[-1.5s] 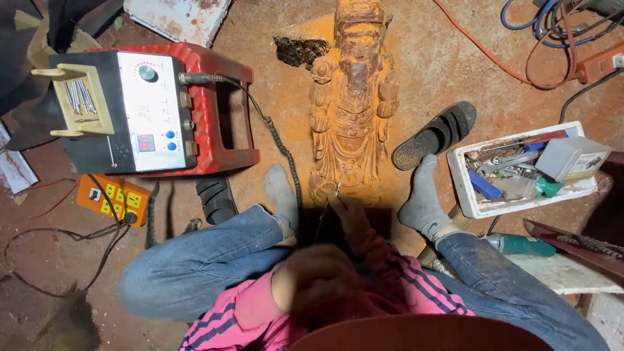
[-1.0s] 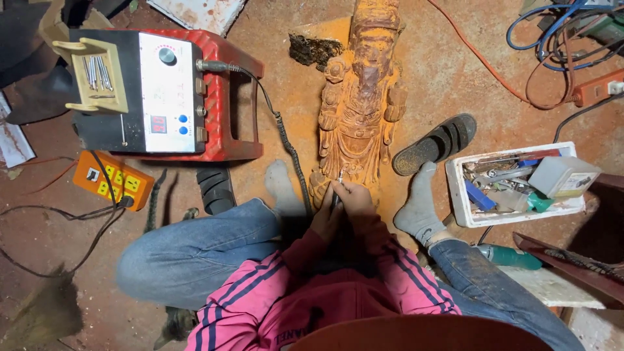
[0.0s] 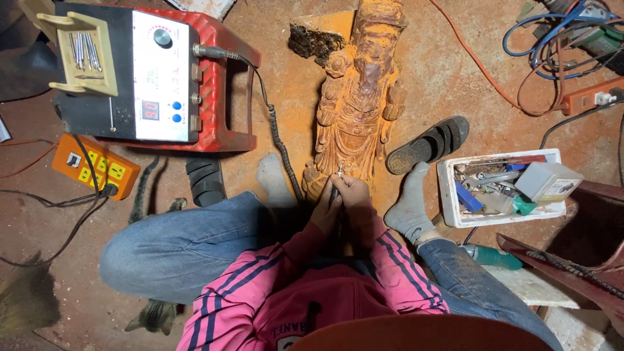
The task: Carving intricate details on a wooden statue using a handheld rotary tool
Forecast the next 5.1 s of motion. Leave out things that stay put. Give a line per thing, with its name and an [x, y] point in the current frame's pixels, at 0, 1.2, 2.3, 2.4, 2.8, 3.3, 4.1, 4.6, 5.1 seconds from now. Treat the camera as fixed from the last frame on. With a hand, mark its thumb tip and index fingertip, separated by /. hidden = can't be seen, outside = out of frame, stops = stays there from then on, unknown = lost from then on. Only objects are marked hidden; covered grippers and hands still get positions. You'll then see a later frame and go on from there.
black handheld rotary tool: [333, 196] [324, 189] [322, 190] [322, 190] [326, 189] [319, 186] [307, 175] [305, 165] [307, 164]
left hand: [342, 193]/[332, 175] [328, 195]/[319, 172] [327, 196]/[318, 172] [327, 195]/[317, 172] [329, 195]/[321, 177] [324, 192]/[319, 170] [311, 183]/[315, 164] [304, 170]/[316, 152] [306, 169]/[319, 151]
right hand: [331, 177]/[334, 191] [327, 172]/[327, 181] [324, 173]/[323, 184] [323, 173]/[322, 183] [322, 176]/[326, 179] [321, 170]/[324, 185] [318, 164]/[314, 168] [317, 156]/[311, 159] [320, 155]/[315, 157]

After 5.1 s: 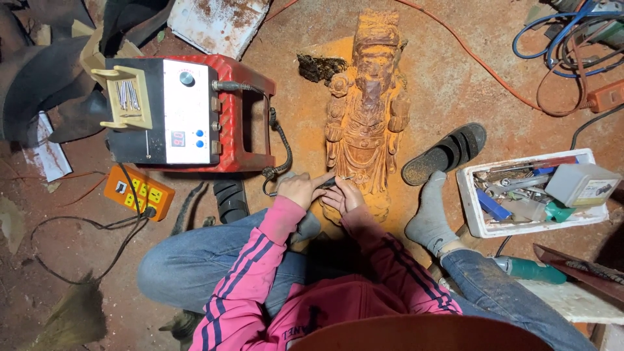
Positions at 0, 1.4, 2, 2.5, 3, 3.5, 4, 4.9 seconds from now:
black handheld rotary tool: [325, 185] [345, 206] [345, 207] [343, 209] [326, 200] [326, 200] [338, 208] [361, 222]
left hand: [323, 190]/[334, 172] [349, 216]/[344, 190] [350, 219]/[345, 194] [347, 220]/[341, 195] [327, 209]/[333, 188] [328, 209]/[333, 188] [338, 219]/[341, 196] [369, 233]/[357, 206]
right hand: [336, 176]/[333, 179] [351, 188]/[349, 200] [352, 190]/[351, 203] [347, 191]/[347, 207] [338, 187]/[337, 191] [338, 187]/[336, 192] [346, 194]/[344, 196] [360, 202]/[366, 218]

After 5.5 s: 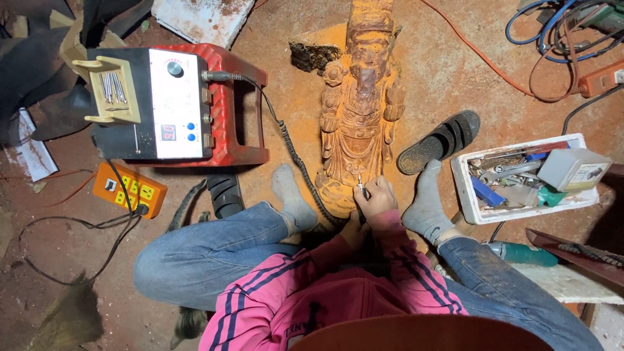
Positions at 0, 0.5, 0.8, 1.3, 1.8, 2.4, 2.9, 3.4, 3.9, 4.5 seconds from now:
black handheld rotary tool: [363, 206] [362, 205] [360, 205] [356, 203] [353, 203] [354, 202] [352, 203] [351, 203] [346, 212] [339, 210]
left hand: [372, 219]/[364, 213] [372, 220]/[363, 214] [368, 224]/[359, 219] [366, 221]/[360, 214] [361, 222]/[355, 211] [362, 221]/[357, 209] [360, 220]/[357, 212] [360, 218]/[352, 215] [351, 227]/[343, 215] [347, 221]/[342, 214]
right hand: [354, 188]/[370, 199] [352, 189]/[369, 199] [351, 190]/[366, 200] [346, 190]/[363, 200] [342, 189]/[358, 199] [342, 187]/[359, 198] [340, 188]/[358, 198] [341, 186]/[358, 196] [344, 193]/[360, 205] [330, 193]/[349, 207]

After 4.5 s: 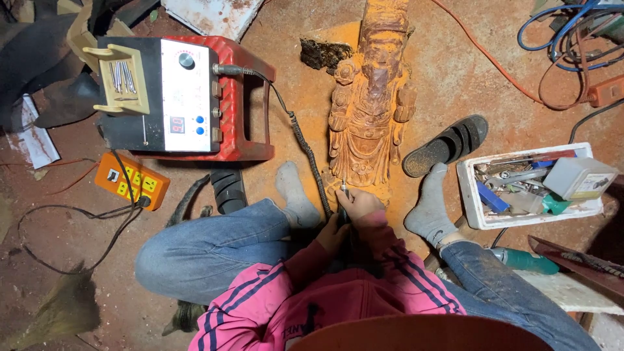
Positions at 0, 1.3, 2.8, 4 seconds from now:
black handheld rotary tool: [343, 211] [344, 208] [338, 209] [331, 206]
left hand: [350, 222]/[345, 215] [349, 220]/[341, 209] [342, 220]/[335, 211] [336, 215]/[329, 208]

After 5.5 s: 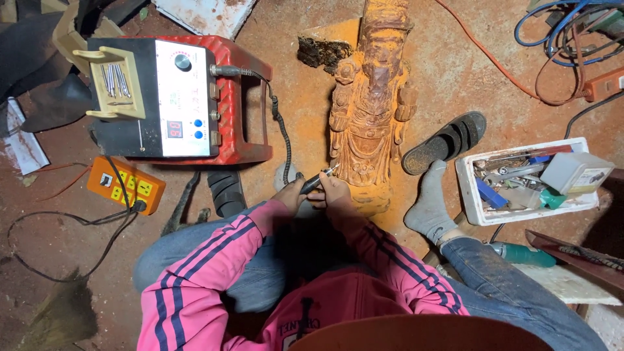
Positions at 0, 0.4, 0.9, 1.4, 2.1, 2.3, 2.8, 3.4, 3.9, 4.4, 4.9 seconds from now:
black handheld rotary tool: [311, 184] [314, 189] [320, 189] [328, 202] [328, 191] [317, 186] [315, 183] [325, 187] [326, 186] [337, 193] [349, 211]
left hand: [307, 194]/[307, 182] [311, 201]/[309, 191] [318, 204]/[313, 195] [329, 219]/[322, 213] [331, 198]/[325, 199] [320, 197]/[314, 198] [316, 194]/[309, 189] [324, 195]/[317, 195] [325, 196]/[319, 195] [341, 205]/[334, 203] [361, 228]/[351, 222]
right hand: [324, 174]/[320, 185] [326, 175]/[322, 187] [331, 175]/[327, 184] [331, 184]/[333, 198] [330, 170]/[331, 183] [323, 167]/[322, 178] [319, 161]/[319, 164] [329, 164]/[327, 172] [330, 163]/[327, 170] [333, 167]/[332, 178] [344, 188]/[344, 203]

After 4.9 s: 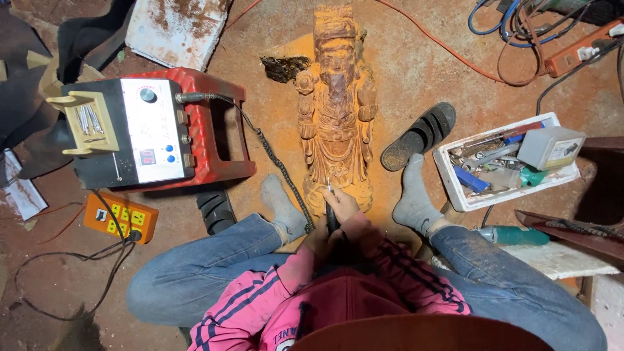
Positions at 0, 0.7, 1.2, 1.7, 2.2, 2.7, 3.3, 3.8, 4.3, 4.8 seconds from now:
black handheld rotary tool: [331, 214] [402, 212] [393, 217] [387, 247] [378, 245] [368, 240] [338, 246] [323, 234] [323, 227] [318, 226]
left hand: [344, 229]/[336, 225] [303, 204]/[308, 197] [317, 171]/[301, 157] [348, 207]/[313, 171] [304, 213]/[295, 192] [357, 250]/[359, 243] [336, 261]/[328, 265] [324, 244]/[319, 237] [324, 234]/[321, 222] [322, 235]/[317, 222]
right hand: [322, 192]/[325, 207] [425, 183]/[407, 195] [409, 185]/[397, 191] [407, 219]/[394, 226] [397, 213]/[386, 223] [387, 216]/[371, 227] [357, 221]/[342, 231] [336, 213]/[326, 218] [339, 207]/[329, 213] [332, 206]/[322, 213]

